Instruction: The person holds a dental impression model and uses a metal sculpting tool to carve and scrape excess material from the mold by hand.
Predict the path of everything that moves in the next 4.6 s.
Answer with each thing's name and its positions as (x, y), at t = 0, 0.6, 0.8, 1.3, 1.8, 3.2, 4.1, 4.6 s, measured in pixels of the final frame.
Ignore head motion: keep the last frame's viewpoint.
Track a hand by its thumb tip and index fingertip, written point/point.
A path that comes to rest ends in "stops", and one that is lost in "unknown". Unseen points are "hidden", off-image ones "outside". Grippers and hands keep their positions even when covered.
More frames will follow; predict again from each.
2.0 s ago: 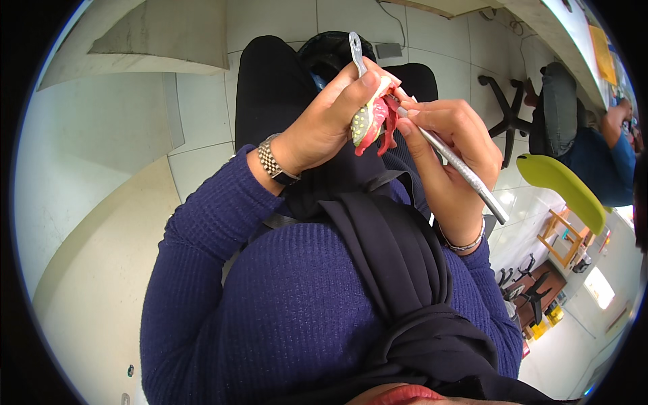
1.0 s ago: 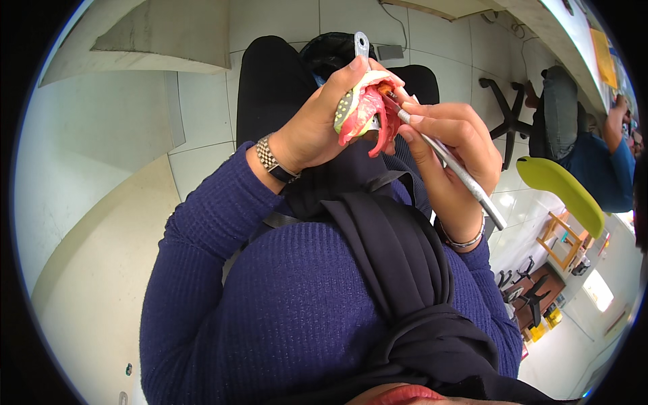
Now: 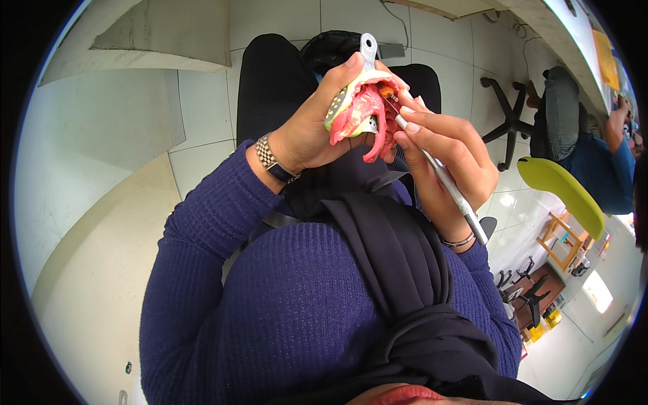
metal sculpting knife: (438, 169) (452, 155) (442, 164) (440, 166) (436, 163) (433, 163) (427, 164) (441, 159)
right hand: (402, 137)/(411, 130) (407, 132)/(427, 124) (402, 136)/(419, 127) (399, 135)/(412, 127) (398, 133)/(409, 124) (395, 133)/(405, 124) (393, 130)/(399, 121) (399, 131)/(415, 125)

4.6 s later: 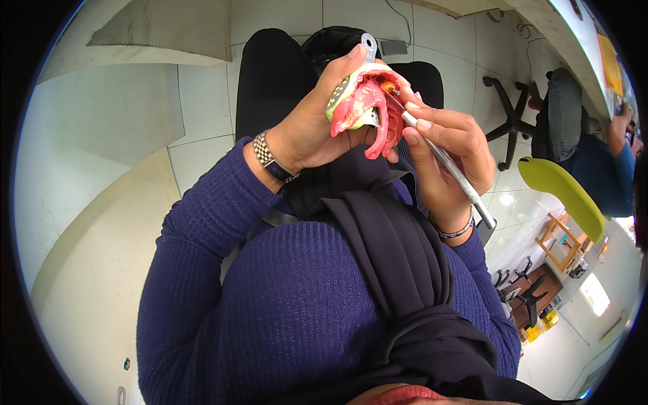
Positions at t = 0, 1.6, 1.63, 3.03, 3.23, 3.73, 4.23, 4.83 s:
dental impression tray with pink mold: (366, 100) (367, 100) (368, 99) (364, 96) (362, 92) (361, 86) (373, 165) (365, 62)
metal sculpting knife: (446, 160) (430, 161) (430, 161) (460, 154) (470, 155) (450, 110) (420, 104) (444, 98)
left hand: (351, 44)/(406, 88) (355, 47)/(402, 84) (356, 47)/(402, 84) (335, 33)/(408, 78) (332, 30)/(407, 74) (316, 26)/(405, 57) (285, 99)/(430, 155) (381, 59)/(389, 40)
right hand: (403, 130)/(420, 124) (393, 123)/(411, 122) (393, 123)/(411, 122) (429, 136)/(447, 131) (448, 135)/(464, 130) (452, 87)/(418, 69) (422, 84)/(388, 83) (456, 82)/(423, 73)

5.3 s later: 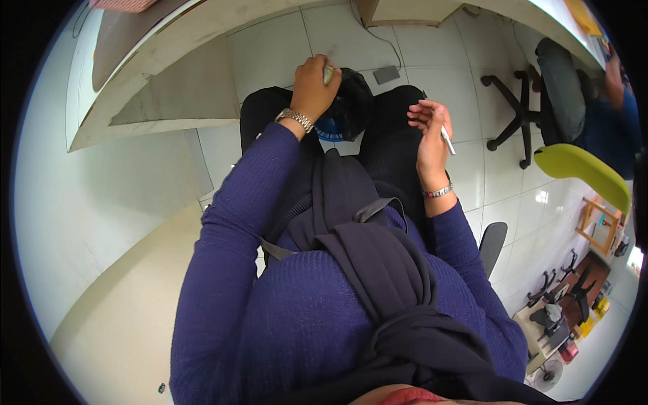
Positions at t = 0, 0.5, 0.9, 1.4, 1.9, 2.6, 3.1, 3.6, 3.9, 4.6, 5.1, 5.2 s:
dental impression tray with pink mold: (328, 73) (302, 108) (306, 105) (308, 110) (312, 98) (373, 74) (323, 90) (310, 236) (318, 231) (293, 212) (297, 208) (298, 207)
metal sculpting knife: (443, 133) (349, 95) (329, 107) (329, 126) hidden hidden (374, 77) (463, 119) (424, 229) (376, 229) (370, 219) (373, 216)
left hand: (341, 74)/(333, 67) (303, 90)/(305, 94) (312, 99)/(312, 104) (314, 99)/(314, 105) (310, 83)/(318, 90) (339, 38)/(394, 59) (316, 67)/(334, 68) (242, 212)/(349, 190) (269, 209)/(355, 193) (249, 194)/(324, 162) (251, 186)/(321, 159) (250, 182)/(323, 159)
right hand: (441, 106)/(419, 103) (346, 94)/(348, 93) (332, 120)/(325, 110) (326, 136)/(324, 134) (338, 111)/(345, 110) (346, 91)/(347, 98) (378, 63)/(359, 73) (471, 101)/(447, 91) (400, 229)/(412, 215) (340, 223)/(349, 215) (340, 219)/(347, 211) (342, 218)/(350, 209)

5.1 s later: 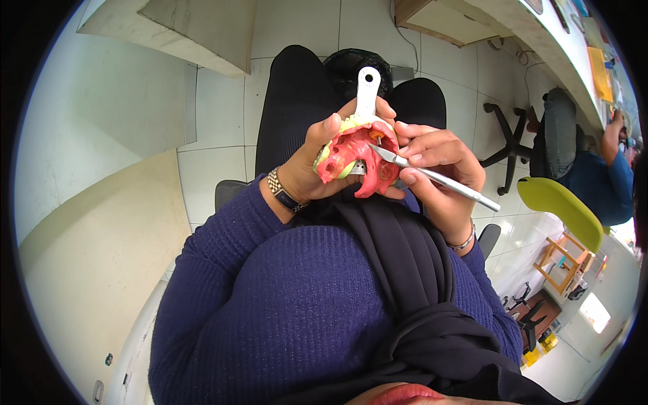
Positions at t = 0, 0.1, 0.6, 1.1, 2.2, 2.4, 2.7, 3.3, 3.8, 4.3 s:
dental impression tray with pink mold: (357, 150) (359, 150) (359, 148) (360, 140) (355, 130) (354, 129) (358, 129) (356, 127) (349, 121) (356, 132)
metal sculpting knife: (435, 176) (438, 174) (436, 174) (468, 157) (468, 125) (447, 147) (430, 164) (430, 147) (455, 140) (447, 122)
left hand: (323, 108)/(388, 111) (323, 104)/(390, 112) (331, 107)/(388, 109) (328, 94)/(393, 106) (302, 82)/(383, 104) (316, 81)/(383, 102) (339, 90)/(376, 100) (333, 85)/(385, 96) (315, 78)/(377, 93) (334, 86)/(388, 99)
right hand: (399, 172)/(415, 163) (402, 172)/(419, 162) (400, 168)/(416, 163) (472, 149)/(465, 139) (470, 118)/(466, 113) (426, 146)/(442, 132) (399, 152)/(415, 144) (416, 131)/(420, 129) (430, 129)/(445, 122) (435, 105)/(438, 96)

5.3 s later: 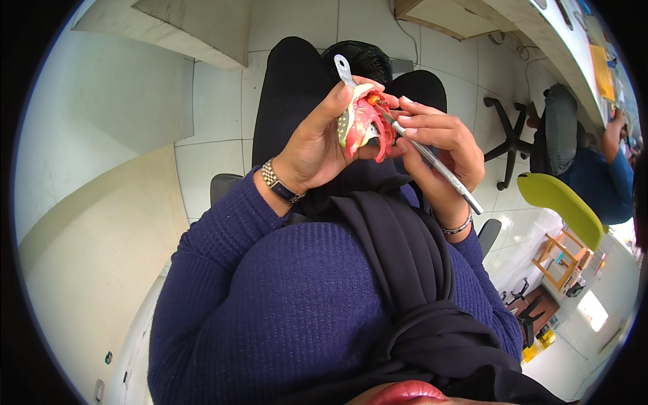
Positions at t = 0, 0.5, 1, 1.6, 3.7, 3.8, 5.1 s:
metal sculpting knife: (429, 157) (441, 150) (437, 150) (436, 149) (427, 160) (427, 160) (422, 165)
left hand: (338, 78)/(382, 87) (344, 78)/(383, 93) (348, 79)/(386, 94) (348, 79)/(383, 95) (326, 75)/(388, 98) (324, 76)/(386, 99) (324, 76)/(384, 102)
right hand: (398, 139)/(411, 132) (400, 133)/(412, 121) (402, 132)/(408, 126) (398, 133)/(406, 130) (396, 141)/(401, 133) (394, 141)/(401, 134) (389, 145)/(396, 141)

